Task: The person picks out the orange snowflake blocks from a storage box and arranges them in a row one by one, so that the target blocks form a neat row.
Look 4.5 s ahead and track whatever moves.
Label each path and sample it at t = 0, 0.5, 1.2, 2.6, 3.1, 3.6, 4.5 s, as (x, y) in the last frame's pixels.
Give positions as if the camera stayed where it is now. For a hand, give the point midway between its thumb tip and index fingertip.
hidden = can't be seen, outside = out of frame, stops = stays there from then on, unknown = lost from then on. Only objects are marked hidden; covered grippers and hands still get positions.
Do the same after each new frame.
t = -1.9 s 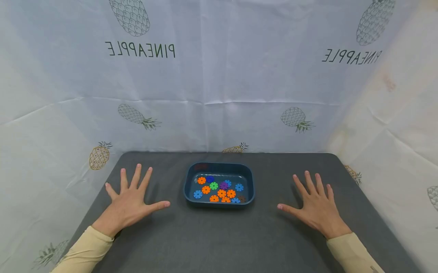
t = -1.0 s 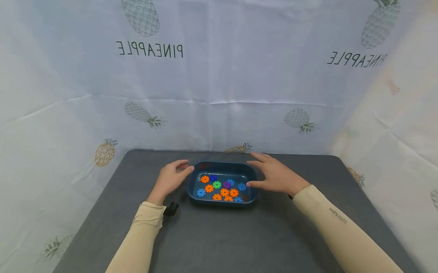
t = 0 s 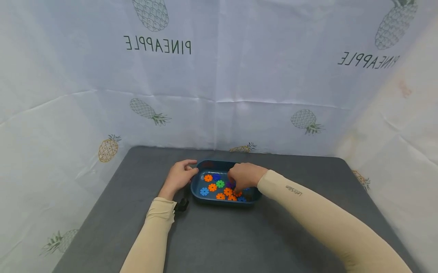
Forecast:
orange snowflake block: (237, 193) (237, 193) (237, 193) (235, 179) (241, 175) (263, 173) (269, 183)
right hand: (233, 192) (233, 197) (234, 194) (234, 185) (239, 180) (262, 175) (268, 186)

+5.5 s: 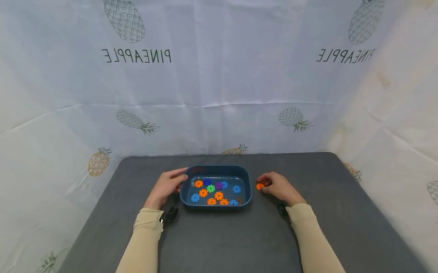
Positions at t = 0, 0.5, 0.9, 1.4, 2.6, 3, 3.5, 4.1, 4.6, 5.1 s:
orange snowflake block: (224, 202) (224, 202) (224, 202) (224, 202) (221, 203) (222, 201) (221, 192) (227, 185) (243, 180) (263, 180)
right hand: (260, 188) (259, 182) (244, 175) (223, 198) (220, 204) (222, 203) (222, 199) (225, 190) (241, 183) (262, 182)

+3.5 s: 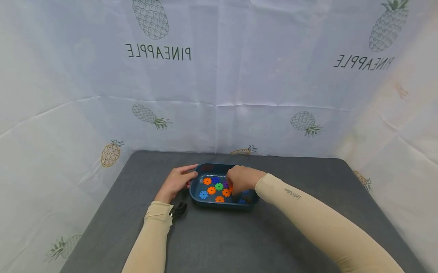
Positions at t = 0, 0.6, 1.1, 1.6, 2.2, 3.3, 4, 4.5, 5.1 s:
orange snowflake block: (231, 190) (237, 183) (252, 179) (272, 181) (279, 186) stops
right hand: (231, 196) (234, 188) (251, 182) (272, 183) (278, 189) (275, 184) (238, 178) (224, 192) (224, 195)

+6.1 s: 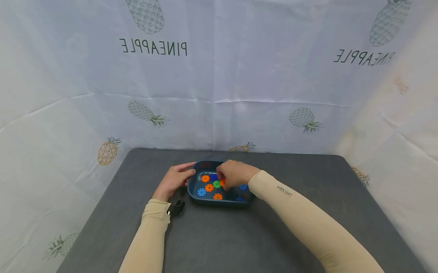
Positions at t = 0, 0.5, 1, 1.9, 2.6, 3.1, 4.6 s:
orange snowflake block: (223, 183) (225, 176) (233, 176) (271, 178) (285, 182) (285, 183) (282, 184)
right hand: (222, 188) (223, 183) (232, 180) (270, 179) (283, 185) (285, 186) (266, 173)

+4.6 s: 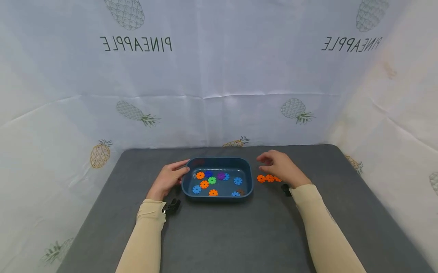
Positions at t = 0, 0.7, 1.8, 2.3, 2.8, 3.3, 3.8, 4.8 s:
orange snowflake block: (213, 193) (213, 193) (211, 192) (215, 181) (227, 174) (256, 168) (281, 172) (287, 176)
right hand: (260, 167) (212, 188) (208, 194) (212, 186) (226, 177) (255, 171) (280, 174) (287, 179)

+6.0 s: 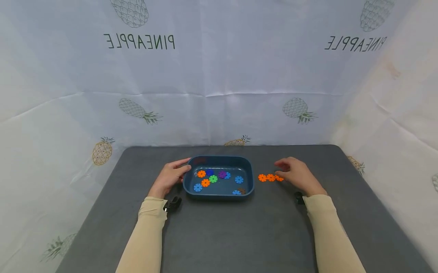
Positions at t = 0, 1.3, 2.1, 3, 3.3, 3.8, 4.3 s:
orange snowflake block: (205, 183) (205, 183) (204, 183) (207, 175) (209, 172) (229, 165) (263, 167)
right hand: (277, 170) (201, 180) (200, 187) (204, 179) (205, 177) (227, 168) (262, 169)

